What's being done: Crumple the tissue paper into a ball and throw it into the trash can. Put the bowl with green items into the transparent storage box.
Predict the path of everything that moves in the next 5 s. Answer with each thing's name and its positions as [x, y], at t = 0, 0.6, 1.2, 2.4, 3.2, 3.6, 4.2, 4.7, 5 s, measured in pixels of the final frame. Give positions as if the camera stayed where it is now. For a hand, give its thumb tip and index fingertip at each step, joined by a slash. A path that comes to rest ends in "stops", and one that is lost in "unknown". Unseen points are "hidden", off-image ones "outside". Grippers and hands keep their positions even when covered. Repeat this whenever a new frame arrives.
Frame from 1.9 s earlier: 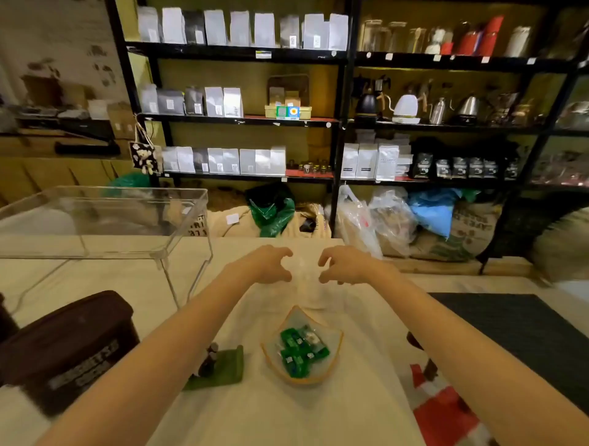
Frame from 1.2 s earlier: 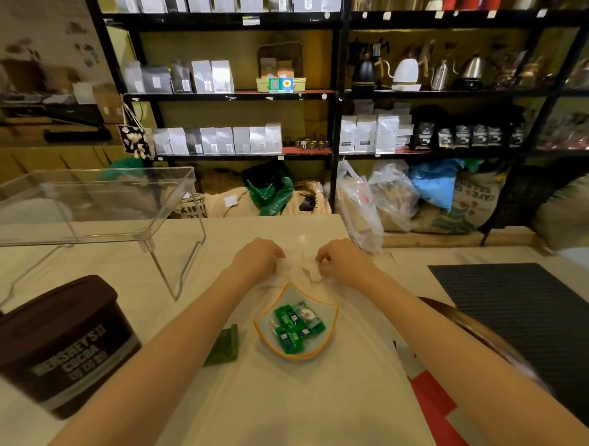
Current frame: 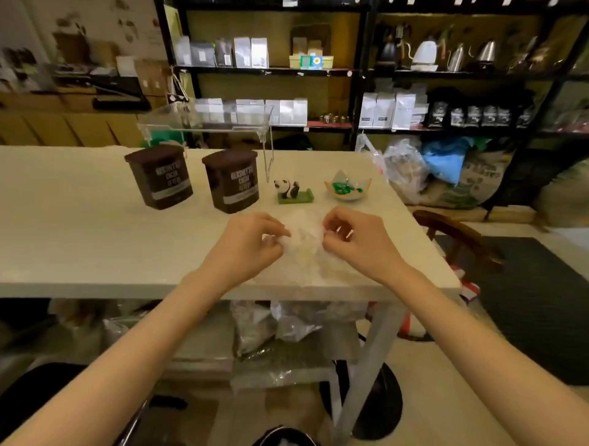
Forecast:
white tissue paper: [302, 244] [269, 431] outside outside hidden hidden hidden hidden hidden
bowl with green packets: [348, 188] [348, 188] [348, 188] [348, 188] [348, 188] [347, 187] [345, 184] [304, 103] [264, 69]
left hand: [281, 242]/[294, 232] [253, 435]/[260, 419] outside [288, 404]/[286, 386] [338, 188]/[331, 170] [358, 193]/[329, 159] [357, 194]/[329, 177] [318, 112]/[297, 96] [276, 81]/[256, 75]
right hand: [325, 238]/[321, 233] [288, 425]/[288, 416] outside [296, 418]/[294, 396] [350, 189]/[347, 180] [365, 181]/[368, 167] [362, 179]/[356, 176] [322, 97]/[316, 96] [281, 66]/[280, 62]

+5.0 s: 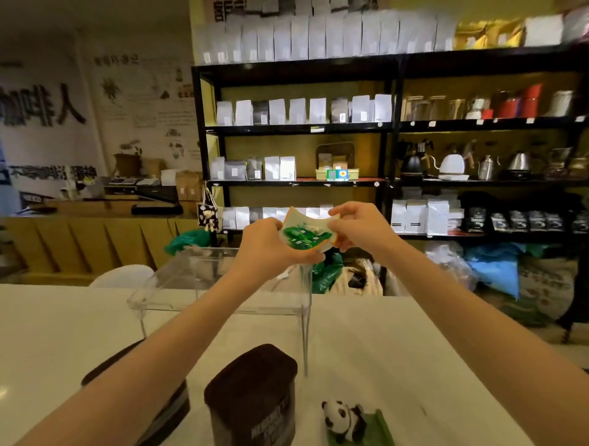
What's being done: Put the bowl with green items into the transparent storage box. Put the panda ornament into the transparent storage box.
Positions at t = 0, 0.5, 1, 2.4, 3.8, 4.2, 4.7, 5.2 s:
bowl with green packets: [306, 234] [282, 247] [291, 255] stops
panda ornament on green base: [352, 424] [352, 424] [352, 424] [352, 424] [352, 325] [287, 255] [276, 265] [283, 272]
left hand: [326, 254]/[295, 239] [294, 256]/[270, 257] [303, 262]/[280, 255] [345, 307]/[340, 277] [349, 329]/[347, 288] [281, 260]/[285, 235] [269, 268]/[275, 247] [276, 271]/[281, 251]
right hand: [329, 225]/[326, 219] [297, 237]/[299, 237] [304, 245]/[306, 241] [370, 291]/[362, 275] [380, 325]/[376, 327] [314, 255]/[313, 262] [292, 262]/[302, 267] [302, 272]/[309, 278]

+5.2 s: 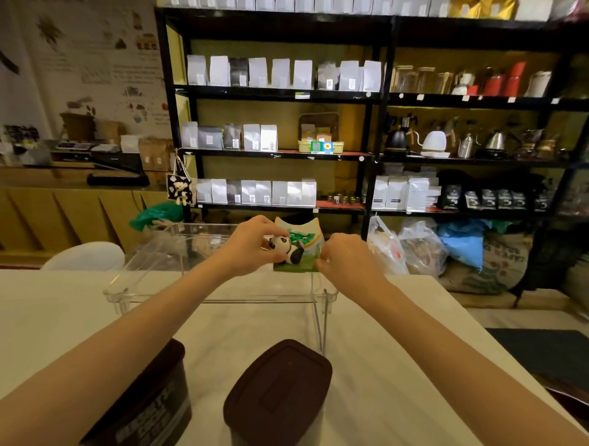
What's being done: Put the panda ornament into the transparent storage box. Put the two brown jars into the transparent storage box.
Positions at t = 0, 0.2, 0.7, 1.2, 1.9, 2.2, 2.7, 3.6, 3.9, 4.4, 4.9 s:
brown Hershey's cocoa jar: [278, 397] [278, 397] [278, 397] [278, 397] [265, 404] [238, 345] [177, 194] [191, 223] [192, 223] [180, 212] [180, 212]
brown Hershey's cocoa jar: [152, 403] [152, 403] [152, 403] [152, 403] [152, 403] [152, 403] [152, 403] [152, 403] [152, 403] [152, 403] [122, 431]
left hand: [286, 252]/[289, 229] [290, 252]/[294, 228] [291, 247]/[292, 224] [276, 383]/[255, 320] outside/[253, 390] [262, 416]/[210, 302] [167, 207]/[134, 129] [186, 227]/[157, 185] [185, 227]/[157, 182] [129, 258]/[129, 227] outside/[100, 379]
right hand: [318, 253]/[324, 260] [321, 249]/[321, 256] [320, 252]/[317, 241] [322, 349]/[309, 319] [308, 367]/[297, 387] [278, 278]/[263, 304] [198, 137]/[185, 152] [202, 184]/[194, 192] [201, 184]/[194, 195] [170, 234]/[167, 223] [157, 345]/[164, 342]

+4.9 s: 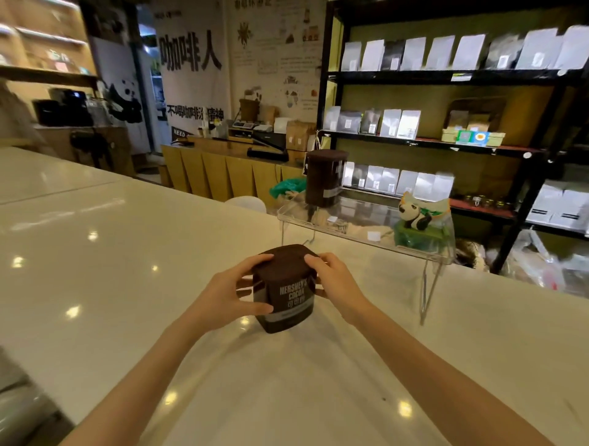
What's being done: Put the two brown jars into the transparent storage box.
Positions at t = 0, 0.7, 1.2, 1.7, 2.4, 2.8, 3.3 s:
brown Hershey's cocoa jar: [284, 289] [294, 247] [336, 162] [353, 183] [359, 185] stops
left hand: [274, 312]/[277, 257] [288, 257]/[287, 201] [340, 166]/[334, 115] [361, 188]/[350, 149] [370, 186]/[357, 152] stops
right hand: [305, 253]/[306, 257] [324, 201]/[318, 208] [364, 119]/[358, 131] [378, 154]/[373, 159] [381, 158]/[376, 163] [381, 158]/[376, 161] [378, 159]/[373, 165]

